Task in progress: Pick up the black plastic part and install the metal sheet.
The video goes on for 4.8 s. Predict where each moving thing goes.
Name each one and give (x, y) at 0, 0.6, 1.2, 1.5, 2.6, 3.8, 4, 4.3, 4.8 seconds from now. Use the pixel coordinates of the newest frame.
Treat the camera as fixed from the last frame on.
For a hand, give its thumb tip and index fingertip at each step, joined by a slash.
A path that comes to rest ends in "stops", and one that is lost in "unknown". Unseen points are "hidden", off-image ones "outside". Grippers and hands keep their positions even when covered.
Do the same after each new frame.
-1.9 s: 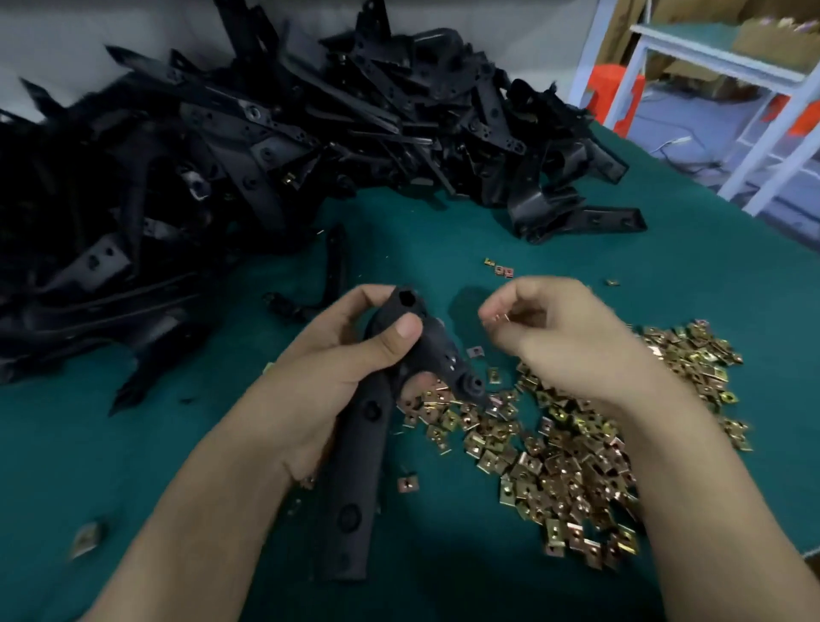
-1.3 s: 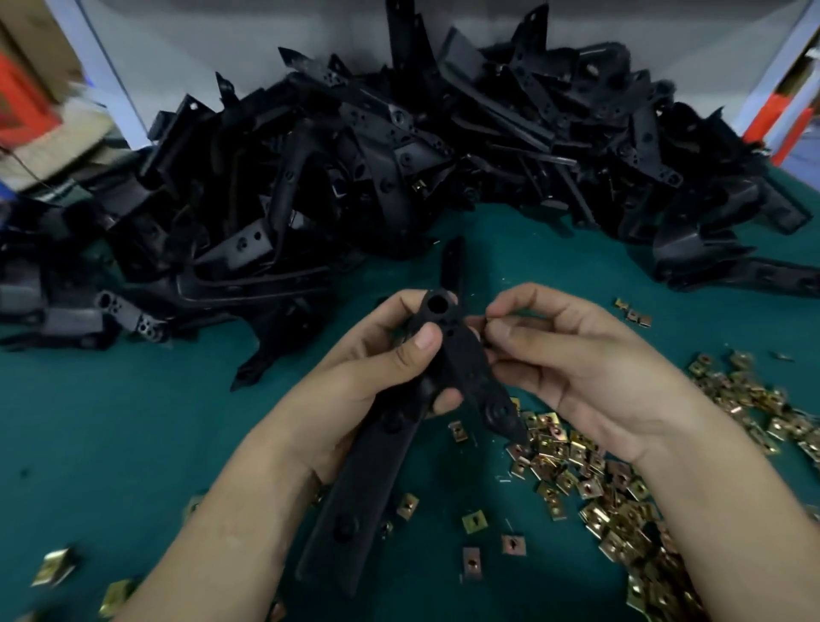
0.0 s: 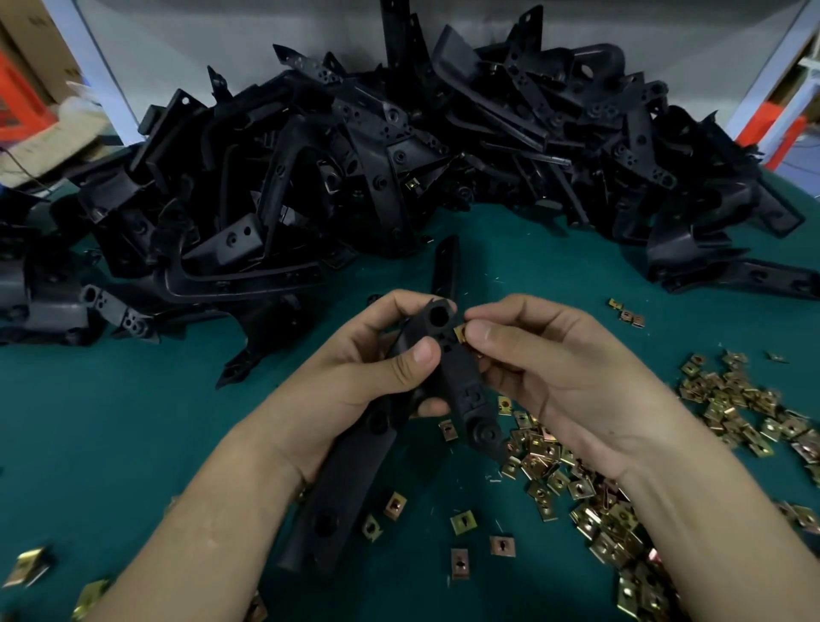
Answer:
black plastic bracket: (383, 413) (380, 427) (359, 393) (357, 395) (361, 399) (383, 393) (384, 395) (385, 393) (419, 390)
brass metal clip: (461, 333) (451, 375) (404, 306) (403, 305) (410, 310) (413, 295) (416, 297) (415, 293) (450, 275)
brass metal clip: hidden hidden (474, 342) (463, 344) (455, 352) (457, 328) (453, 337) (452, 332) (497, 318)
left hand: (445, 350)/(454, 320) (450, 377)/(463, 329) (398, 313)/(409, 265) (397, 313)/(416, 262) (404, 316)/(417, 268) (409, 305)/(404, 261) (408, 308)/(408, 263) (408, 305)/(408, 260) (456, 289)/(448, 268)
right hand: (479, 336)/(465, 320) (467, 386)/(462, 343) (491, 361)/(469, 328) (479, 360)/(458, 332) (470, 358)/(465, 347) (430, 362)/(447, 322) (429, 366)/(440, 336) (428, 358)/(444, 327) (451, 332)/(453, 269)

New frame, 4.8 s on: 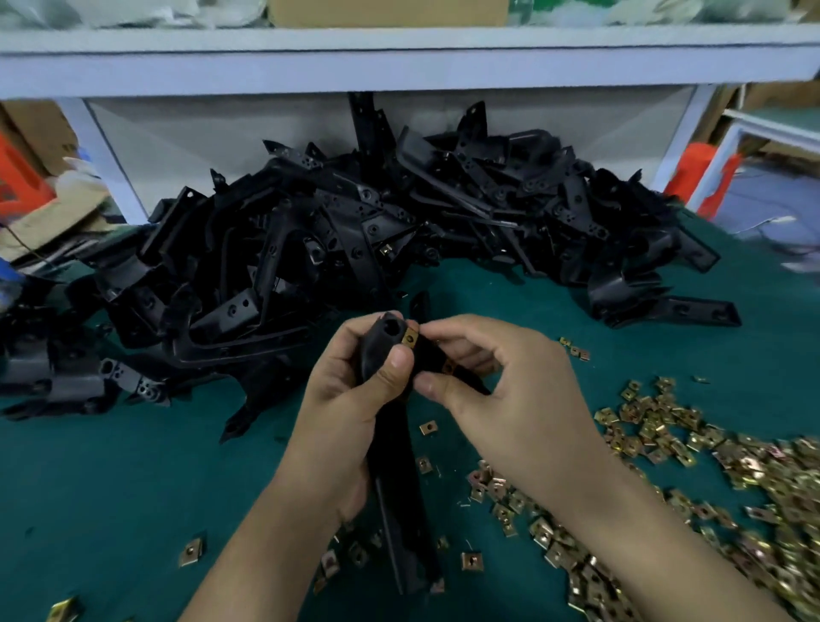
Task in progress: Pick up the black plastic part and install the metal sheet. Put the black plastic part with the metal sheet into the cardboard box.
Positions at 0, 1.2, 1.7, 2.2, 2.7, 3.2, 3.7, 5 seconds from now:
black plastic bracket: (391, 430) outside hidden hidden hidden hidden hidden hidden
black plastic bracket: (419, 308) (419, 308) (419, 308) (419, 308) (408, 346) (381, 397) (388, 391) (337, 384)
left hand: (415, 348)/(409, 330) outside outside (241, 406)/(199, 390) (326, 374)/(319, 356) (391, 377)/(445, 385) (464, 379)/(486, 380) (401, 354)/(427, 357)

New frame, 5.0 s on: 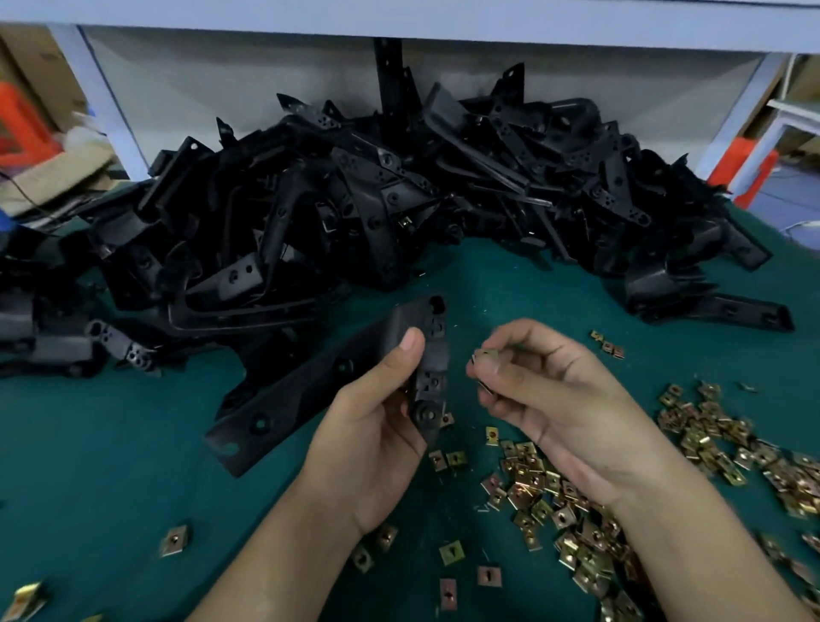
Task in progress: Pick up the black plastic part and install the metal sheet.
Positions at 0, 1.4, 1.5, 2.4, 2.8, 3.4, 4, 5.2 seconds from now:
black plastic bracket: (346, 367) (363, 371) (359, 370) (367, 370) (344, 365) stops
brass metal clip: (482, 357) (479, 344) (476, 345) (465, 357) (434, 331) (427, 327) stops
brass metal clip: hidden hidden hidden hidden (471, 365) (463, 375) (459, 381) (457, 388)
left hand: (422, 338)/(455, 344) (447, 356)/(480, 346) (442, 352)/(477, 345) (452, 357)/(483, 349) (417, 338)/(450, 342) (410, 335)/(442, 344) stops
right hand: (487, 370)/(483, 345) (490, 357)/(467, 336) (488, 356)/(468, 340) (476, 370)/(459, 363) (481, 378)/(453, 344) (470, 380)/(448, 361) (462, 392)/(457, 376) (465, 396)/(438, 383)

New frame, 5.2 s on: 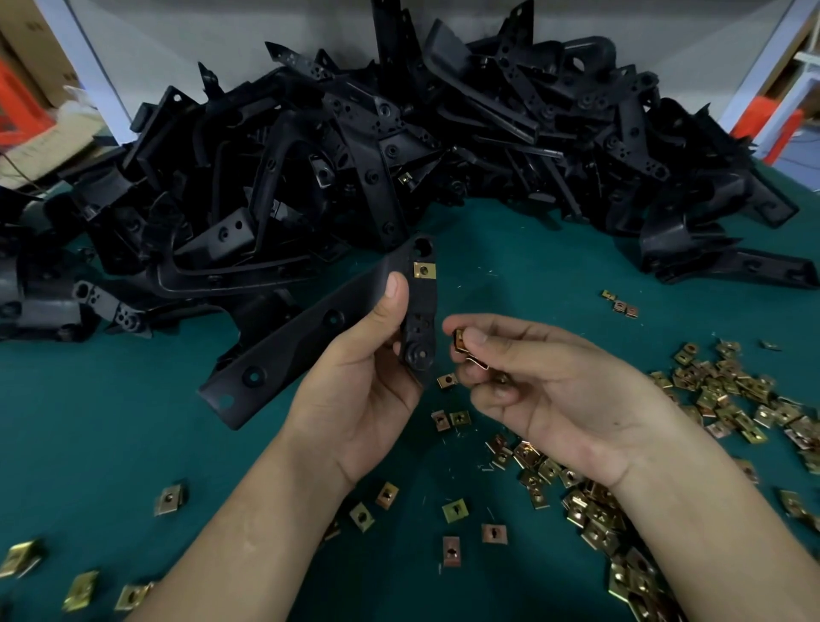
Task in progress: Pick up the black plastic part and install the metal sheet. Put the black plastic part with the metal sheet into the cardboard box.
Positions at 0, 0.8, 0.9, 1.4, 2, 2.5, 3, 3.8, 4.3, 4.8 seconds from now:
black plastic bracket: (336, 319) (344, 322) (345, 323) (363, 321) (358, 275) (579, 247) outside hidden hidden hidden
brass metal clip: (424, 271) (435, 270) (439, 274) (464, 285) (467, 254) (746, 228) hidden hidden hidden hidden
brass metal clip: (460, 340) (450, 329) (452, 332) (445, 346) (452, 311) (706, 298) hidden hidden hidden hidden
left hand: (405, 283)/(442, 293) (416, 289)/(449, 290) (418, 290)/(449, 289) (430, 298)/(467, 299) (385, 265)/(400, 241) (502, 271)/(522, 217) outside unknown
right hand: (468, 348)/(439, 335) (460, 335)/(458, 346) (461, 337)/(453, 348) (456, 358)/(455, 367) (454, 331)/(448, 319) (698, 330)/(662, 302) unknown

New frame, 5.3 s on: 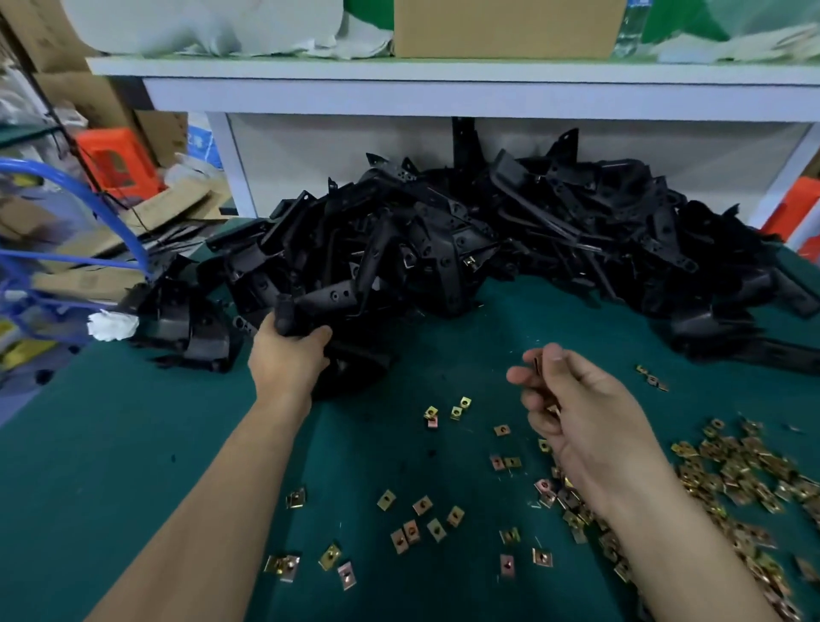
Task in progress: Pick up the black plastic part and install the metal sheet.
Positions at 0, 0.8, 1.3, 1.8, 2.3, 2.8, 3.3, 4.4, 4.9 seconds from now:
black plastic bracket: (320, 344) (452, 437) (480, 451) (482, 461) (475, 473) (473, 475) (469, 464) (458, 442) (459, 449)
brass metal clip: (538, 364) (534, 356) (538, 356) hidden hidden hidden (520, 405) (491, 369) (500, 381)
left hand: (326, 320)/(305, 308) (456, 341)/(510, 361) (476, 375)/(526, 403) (503, 401)/(516, 402) (507, 422)/(511, 423) (504, 425)/(508, 428) (491, 409)/(496, 413) (465, 379)/(478, 392) (465, 390)/(476, 393)
right hand: (546, 349)/(517, 361) (536, 363)/(520, 345) (543, 364)/(521, 342) (540, 366)/(538, 378) (519, 388)/(546, 406) (521, 396)/(540, 405) (531, 371)/(503, 397) (552, 423)/(524, 362) (537, 397)/(529, 375)

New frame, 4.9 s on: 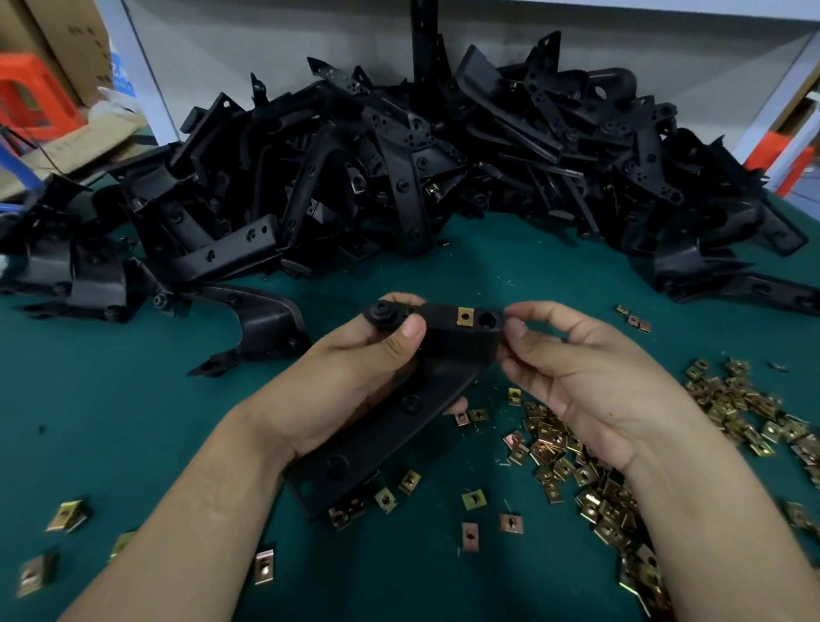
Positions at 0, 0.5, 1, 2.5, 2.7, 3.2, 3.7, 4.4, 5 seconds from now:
black plastic bracket: (413, 403) (427, 439) (430, 447) (434, 441) (436, 439) (434, 435) (418, 404) (672, 378) outside
brass metal clip: (465, 317) (500, 367) (511, 386) (513, 385) (513, 377) (506, 367) (472, 317) outside hidden
brass metal clip: hidden (491, 325) (463, 342) (464, 349) (464, 344) (454, 348) (419, 314) (724, 242) hidden
left hand: (421, 329)/(436, 334) (447, 368)/(447, 356) (460, 384)/(422, 376) (465, 382)/(452, 355) (465, 378)/(459, 339) (461, 363)/(459, 341) (425, 328)/(425, 324) (587, 439)/(609, 273) outside
right hand: (511, 335)/(500, 311) (501, 322)/(482, 303) (472, 334)/(457, 327) (462, 341)/(457, 345) (464, 334)/(451, 353) (460, 332)/(452, 361) (452, 347)/(455, 311) (784, 316)/(787, 257) unknown

